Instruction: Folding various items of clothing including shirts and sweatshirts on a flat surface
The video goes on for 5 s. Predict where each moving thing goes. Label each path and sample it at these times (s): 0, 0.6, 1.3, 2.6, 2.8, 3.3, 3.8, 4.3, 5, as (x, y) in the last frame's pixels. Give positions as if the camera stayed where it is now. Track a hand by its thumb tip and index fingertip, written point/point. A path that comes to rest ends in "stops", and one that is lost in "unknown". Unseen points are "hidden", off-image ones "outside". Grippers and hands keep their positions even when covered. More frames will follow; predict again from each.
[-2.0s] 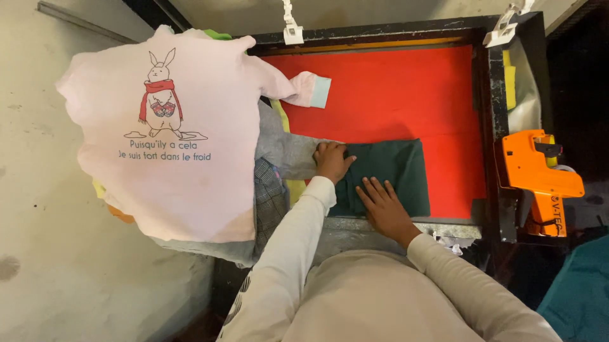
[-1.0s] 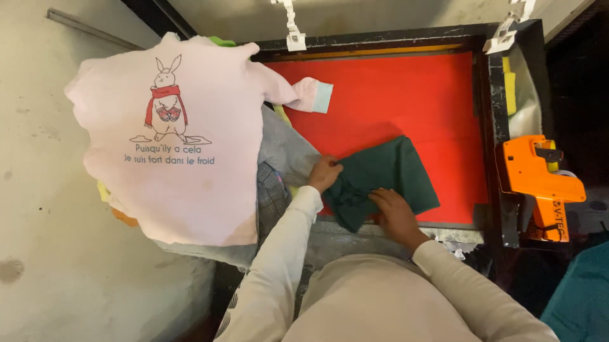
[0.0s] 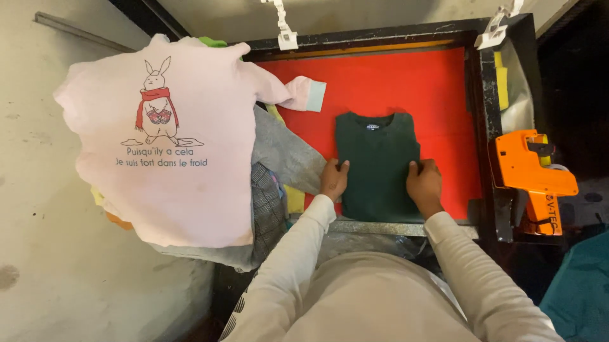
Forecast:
dark green shirt: (378, 166) (384, 173) (384, 174) (385, 174) (384, 173) (383, 174) (395, 155) (434, 96) (435, 78)
left hand: (348, 161)/(340, 162) (350, 182)/(347, 184) (380, 188)/(371, 163) (369, 199)/(360, 173) (373, 185)/(360, 164) (380, 190)/(370, 165) (341, 174)/(326, 157) stops
right hand: (412, 161)/(420, 164) (422, 185)/(426, 187) (389, 174)/(403, 152) (368, 214)/(375, 182) (401, 175)/(409, 156) (388, 174)/(396, 153) (368, 196)/(372, 170) (405, 136)/(411, 113) (411, 119)/(419, 96)

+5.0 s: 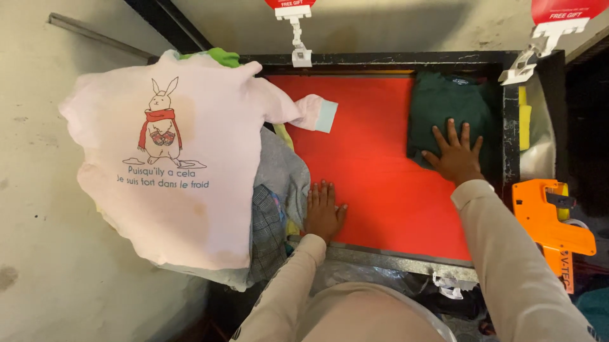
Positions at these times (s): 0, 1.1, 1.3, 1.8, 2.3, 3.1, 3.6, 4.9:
dark green shirt: (454, 121) (378, 208) (377, 202) stops
orange price label gun: (551, 224) (551, 224) (551, 224) (545, 219) (439, 231) (426, 234) (467, 222) (546, 211)
small white price sticker: hidden hidden hidden hidden hidden hidden (372, 219) (343, 236)
left hand: (346, 204)/(331, 185) (385, 225)/(366, 187) (385, 218)/(367, 182) (386, 225)/(370, 193) (376, 212)/(386, 213) (368, 207)/(380, 217) (372, 216)/(369, 217) (341, 234)/(343, 236)
right hand: (424, 153)/(434, 129) (405, 248)/(405, 227) (507, 248)/(586, 254) (526, 248)/(565, 257) (435, 261)/(462, 251) (425, 254)/(455, 250) (454, 250)/(489, 250) (512, 233)/(600, 246)

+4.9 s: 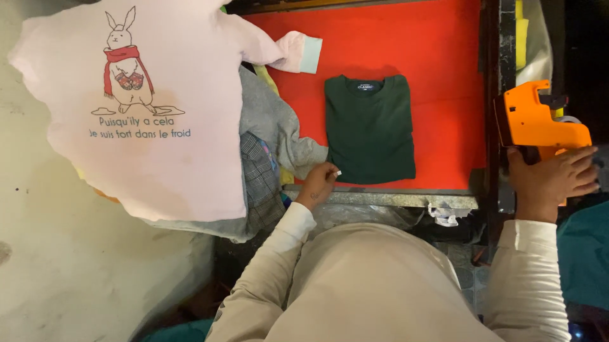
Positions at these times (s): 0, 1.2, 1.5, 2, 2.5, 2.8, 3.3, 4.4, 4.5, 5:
dark green shirt: (370, 129) (370, 129) (370, 129) (372, 113) (434, 51) (447, 24) (444, 29) stops
pink rabbit-print sweatshirt: (141, 103) (141, 103) (141, 103) (141, 103) (141, 103) (141, 103) (141, 103) (286, 134) (305, 144) (366, 182)
small white price sticker: (339, 173) (337, 177) (342, 178) hidden hidden hidden (407, 88) stops
left hand: (336, 173)/(338, 175) (334, 177)/(334, 172) (338, 177)/(332, 173) (330, 166)/(320, 147) (331, 163)/(320, 146) (330, 163)/(320, 146) (324, 157)/(323, 142) (400, 156)/(406, 144) (375, 138)/(389, 127) (360, 187)/(361, 173)
right hand: (509, 150)/(598, 150) (346, 177)/(343, 174) (345, 177)/(344, 173) (349, 162)/(355, 135) (401, 116)/(421, 92) (413, 78)/(438, 59) (374, 144)/(386, 123) (352, 167)/(354, 150) (379, 157)/(377, 153) (413, 197)/(402, 174)

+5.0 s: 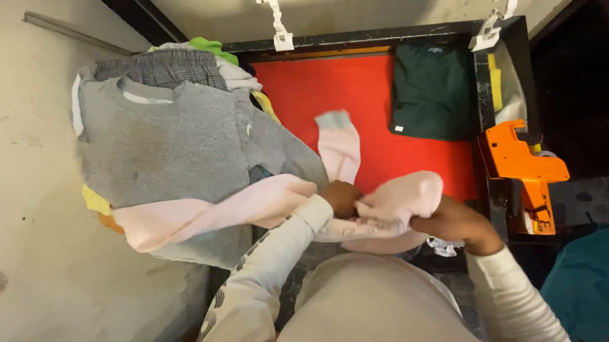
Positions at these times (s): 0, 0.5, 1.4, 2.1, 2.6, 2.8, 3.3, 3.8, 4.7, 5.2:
pink rabbit-print sweatshirt: (366, 209) (350, 80) (364, 184) (374, 192) (376, 184) (375, 182) (371, 180) (373, 186) (376, 163) (376, 167)
left hand: (360, 215)/(360, 202) (265, 52)/(246, 46) (298, 186)/(299, 182) (314, 139)/(312, 126) (307, 138)/(300, 112) (347, 206)/(346, 178) (303, 187)/(300, 164) (306, 156)/(296, 161) (318, 200)/(311, 178) (343, 183)/(317, 159)
right hand: (411, 222)/(400, 201) (472, 97)/(478, 86) (370, 193)/(371, 170) (385, 199)/(401, 171) (385, 198)/(403, 171) (384, 195)/(404, 170) (402, 173)/(413, 164) (409, 152)/(412, 147) (386, 183)/(400, 159) (385, 178)/(403, 156)

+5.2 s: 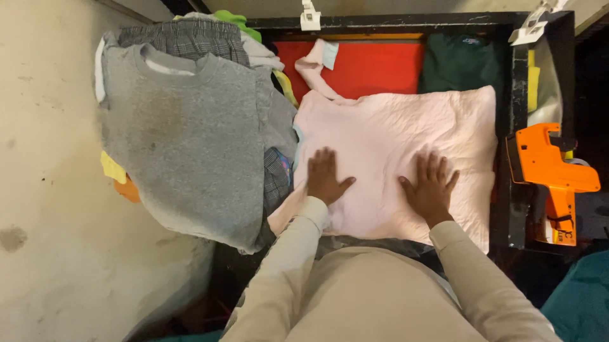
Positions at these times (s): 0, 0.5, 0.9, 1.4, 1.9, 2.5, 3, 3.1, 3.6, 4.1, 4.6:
pink rabbit-print sweatshirt: (392, 164) (394, 162) (391, 160) (392, 151) stops
left hand: (356, 177)/(332, 150) (355, 222)/(339, 205) (320, 208)/(321, 204) (325, 189)/(321, 172) (311, 181)/(317, 171) (290, 163)/(290, 169) (305, 129)/(299, 111) (310, 153)/(311, 144) (312, 179)/(308, 172) (341, 143)/(342, 136) (344, 187)/(346, 173)
right hand: (400, 176)/(421, 156) (405, 220)/(417, 199) (423, 229)/(429, 226) (435, 184)/(446, 182) (429, 200)/(425, 188) (407, 203)/(411, 193) (408, 203)/(412, 192) (409, 204)/(411, 193) (410, 201)/(413, 192) (404, 184)/(408, 179) (345, 161)/(352, 148)

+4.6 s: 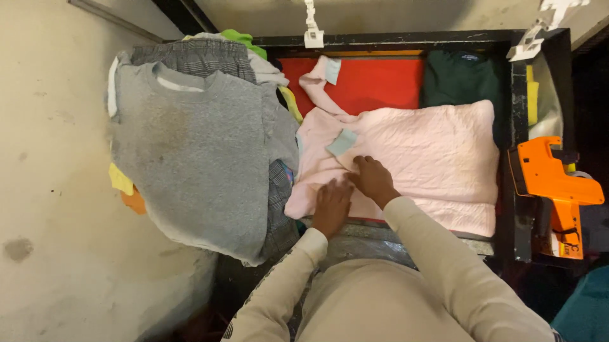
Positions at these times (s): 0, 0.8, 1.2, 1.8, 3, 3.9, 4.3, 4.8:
left hand: (349, 201)/(351, 186) (322, 192)/(319, 188) (311, 192)/(309, 184) (300, 186)/(296, 175) (359, 201)/(345, 173) (354, 186)/(337, 163) (335, 131)/(331, 119) (318, 127)/(318, 123)
right hand: (350, 175)/(357, 161) (352, 175)/(355, 164) (416, 148)/(422, 136) (434, 147)/(437, 139) (398, 205)/(406, 181) (412, 199)/(424, 179) (445, 151)/(440, 127) (458, 147)/(459, 144)

